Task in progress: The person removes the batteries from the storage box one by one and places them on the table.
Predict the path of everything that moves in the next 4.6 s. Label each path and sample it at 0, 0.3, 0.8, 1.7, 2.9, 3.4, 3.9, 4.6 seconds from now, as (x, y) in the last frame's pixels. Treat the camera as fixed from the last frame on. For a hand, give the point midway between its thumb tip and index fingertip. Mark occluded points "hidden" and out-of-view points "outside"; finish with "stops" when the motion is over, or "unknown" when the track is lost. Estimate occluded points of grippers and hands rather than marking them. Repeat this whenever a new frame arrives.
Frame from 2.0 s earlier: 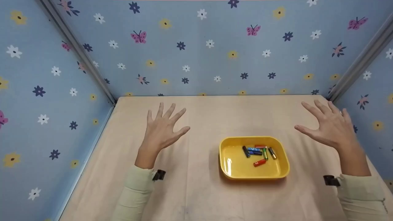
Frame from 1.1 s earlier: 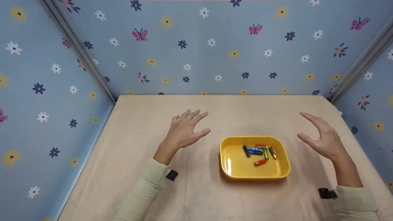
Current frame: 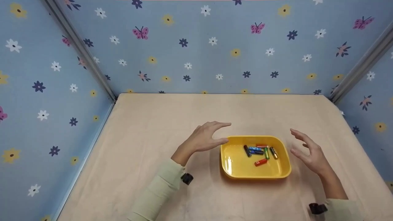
left hand: (225, 129) (233, 134) (240, 139) (242, 139) (244, 148) stops
right hand: (285, 137) (282, 141) (279, 146) (278, 149) stops

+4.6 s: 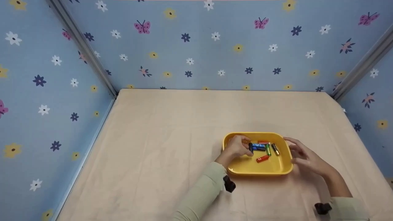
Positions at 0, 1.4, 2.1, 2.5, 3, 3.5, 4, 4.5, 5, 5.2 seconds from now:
black and blue battery: (251, 147) (251, 147) (252, 146) (251, 142) (245, 137) (235, 132) (218, 125) (213, 128) (209, 134) (207, 136)
left hand: (248, 146) (247, 148) (248, 146) (247, 142) (242, 136) (231, 131) (215, 124) (210, 126) (205, 132) (204, 134)

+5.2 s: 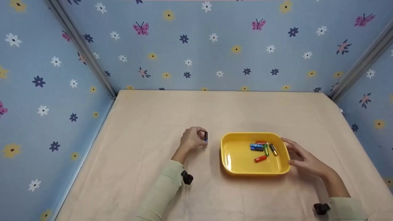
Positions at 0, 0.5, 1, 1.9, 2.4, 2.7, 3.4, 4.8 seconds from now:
left hand: (202, 135) (201, 137) (201, 136) (205, 130) (218, 130) (226, 131) (243, 140) (257, 155)

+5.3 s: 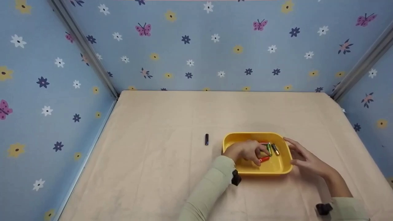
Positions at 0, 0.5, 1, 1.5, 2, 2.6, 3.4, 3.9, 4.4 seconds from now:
red battery: (264, 160) (263, 161) (262, 160) (262, 159) (260, 160) (260, 159) (260, 150) (252, 144) (242, 139)
left hand: (261, 158) (259, 160) (258, 158) (258, 158) (256, 159) (256, 157) (255, 149) (248, 143) (239, 138)

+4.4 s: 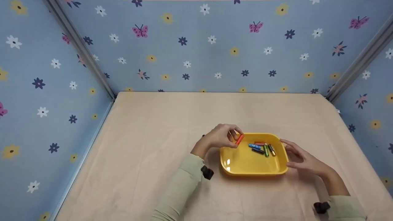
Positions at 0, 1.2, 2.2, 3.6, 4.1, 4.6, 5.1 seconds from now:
red battery: (239, 140) (209, 133) (199, 137) stops
left hand: (235, 138) (206, 131) (196, 135) (196, 138) (196, 138) (196, 137) (193, 131)

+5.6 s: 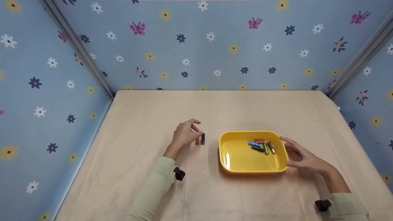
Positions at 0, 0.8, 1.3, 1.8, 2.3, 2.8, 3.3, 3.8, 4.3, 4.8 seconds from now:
left hand: (197, 124) (215, 125) (228, 126) (240, 129) (248, 141) (251, 141) (249, 142) (250, 143) (254, 148) (254, 147)

